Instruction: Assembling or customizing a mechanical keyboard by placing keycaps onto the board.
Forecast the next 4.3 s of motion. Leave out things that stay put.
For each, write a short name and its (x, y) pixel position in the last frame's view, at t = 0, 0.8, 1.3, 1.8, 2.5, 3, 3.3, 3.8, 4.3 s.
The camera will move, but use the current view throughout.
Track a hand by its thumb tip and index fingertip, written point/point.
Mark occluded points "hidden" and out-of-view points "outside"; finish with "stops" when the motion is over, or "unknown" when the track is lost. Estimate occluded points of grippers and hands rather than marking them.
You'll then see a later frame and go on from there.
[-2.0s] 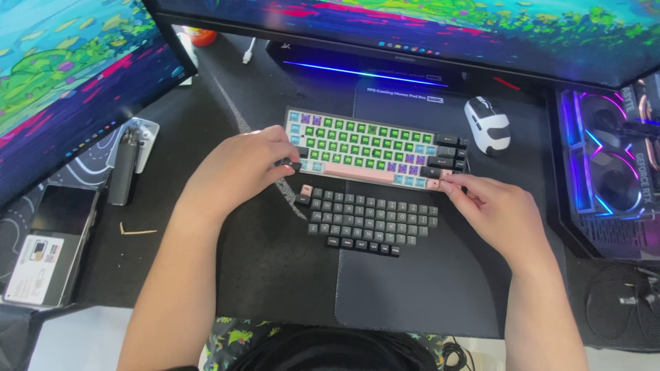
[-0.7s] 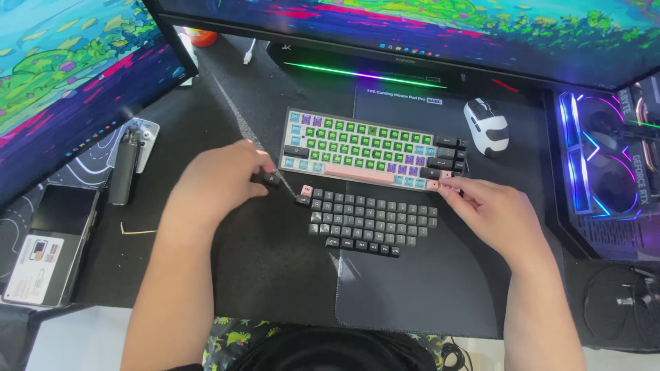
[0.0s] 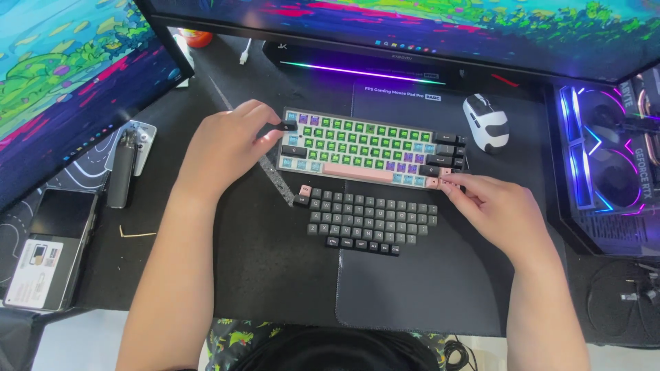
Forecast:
wide black Caps Lock keycap: (287, 126) hidden hidden hidden (295, 136) stops
left hand: (277, 136)/(271, 128) (312, 147)/(303, 127) (309, 148)/(307, 133) (299, 154)/(302, 143) (284, 149)/(295, 140) (291, 157)/(293, 149) (297, 154)/(305, 132) (302, 190)/(302, 195) (304, 168)/(302, 168)

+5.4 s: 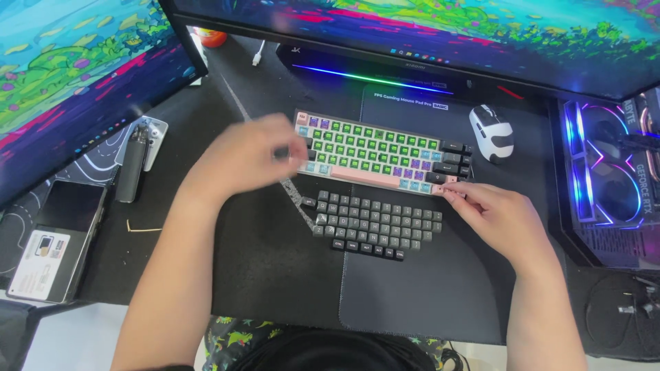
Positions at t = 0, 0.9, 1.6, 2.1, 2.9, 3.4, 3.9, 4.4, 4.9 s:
black Tab keycap: (308, 202) (306, 127) hidden hidden (304, 129) stops
grey keycap: (323, 195) (323, 195) (323, 195) (323, 195) (326, 193) (317, 119) stops
left hand: (296, 164)/(299, 165) (297, 135)/(304, 121) (294, 145)/(301, 132) (294, 147)/(304, 136) (324, 194)/(326, 193) (313, 126)/(315, 115) (312, 134)/(313, 126) (320, 191)/(326, 191) (320, 204)/(324, 200)

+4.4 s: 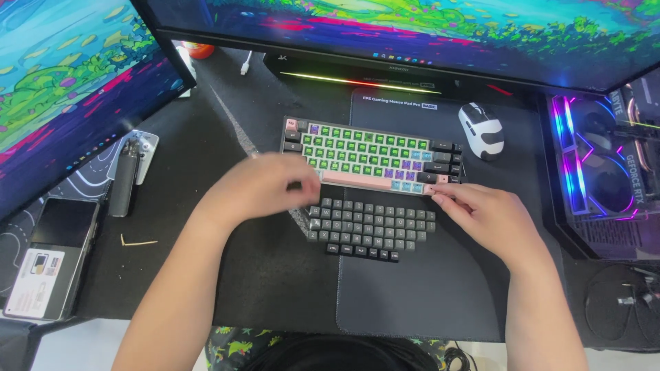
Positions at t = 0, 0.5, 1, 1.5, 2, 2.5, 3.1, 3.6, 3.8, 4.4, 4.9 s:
grey keycap: (315, 211) (315, 207) (309, 139) stops
grey keycap: (315, 224) (315, 224) (315, 224) (315, 224) (315, 224) (310, 212) (309, 150) stops
left hand: (311, 197)/(317, 197) (311, 210)/(316, 206) (303, 145)/(309, 140) (309, 152)/(305, 150) (313, 218)/(314, 211) (309, 218)/(314, 210) (303, 157)/(310, 153) (307, 164)/(302, 164) (307, 164)/(302, 165) (321, 200)/(325, 198) (323, 197)/(320, 194)

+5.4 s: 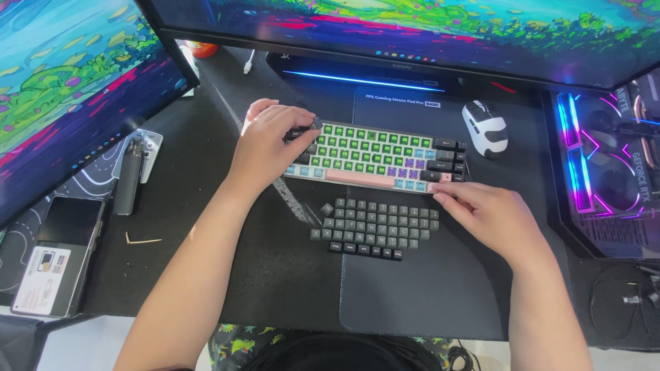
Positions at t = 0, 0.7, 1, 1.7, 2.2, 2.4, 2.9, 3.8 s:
grey keycap: (328, 208) (328, 208) (328, 208) (327, 198) (322, 136) hidden hidden (321, 138)
left hand: (319, 132)/(313, 122) (313, 137)/(320, 131) (314, 142)/(325, 127) (325, 201)/(329, 196) (320, 143)/(322, 139) (319, 142)/(320, 143) (320, 152)/(317, 150) (313, 238)/(312, 229)

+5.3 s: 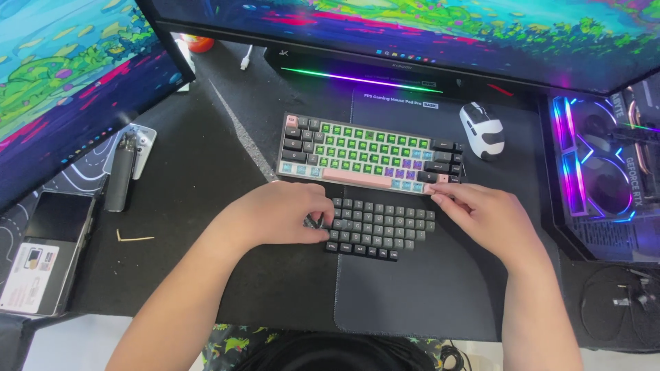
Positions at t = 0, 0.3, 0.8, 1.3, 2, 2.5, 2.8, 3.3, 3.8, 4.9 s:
grey keycap: (323, 222) (320, 214) (325, 218) (321, 214) (319, 148) stops
grey keycap: (337, 202) (337, 202) (337, 202) (337, 202) (337, 202) (337, 202) (337, 202) (337, 202) (339, 198) (324, 126)
left hand: (323, 235)/(321, 230) (324, 222)/(318, 225) (320, 221)/(318, 220) (316, 220)/(327, 202) (318, 156)/(319, 141) (319, 156)/(316, 157) (320, 162)/(319, 157) (330, 200)/(334, 203) (332, 200)/(332, 202) (324, 137)/(327, 129)

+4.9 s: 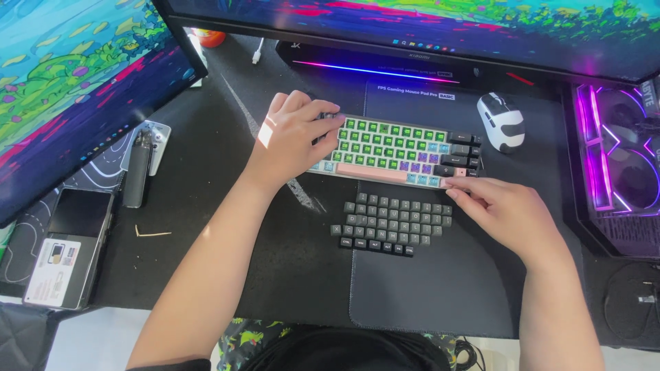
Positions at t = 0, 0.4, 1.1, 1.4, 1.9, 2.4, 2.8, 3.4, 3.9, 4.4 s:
grey keycap: (335, 229) (335, 229) (335, 228) (336, 200) (336, 155) stops
grey keycap: (447, 210) (447, 210) (447, 210) (447, 210) (447, 210) (447, 210) (447, 210) (448, 208) (451, 204) (451, 181)
left hand: (337, 130)/(340, 122) (324, 132)/(333, 111) (331, 236)/(331, 226) (326, 188)/(328, 189) (329, 164)/(337, 156) (324, 168)/(337, 158) (326, 170)/(339, 159) (349, 194)/(350, 191) (350, 199)/(365, 193) (359, 215)/(365, 196)
right hand: (454, 195)/(445, 184) (463, 203)/(458, 207) (457, 209)/(445, 202) (455, 208)/(444, 199) (454, 208)/(443, 200) (454, 208)/(443, 198) (460, 209)/(448, 202) (455, 215)/(448, 207) (459, 211)/(452, 204) (457, 194)/(454, 178)

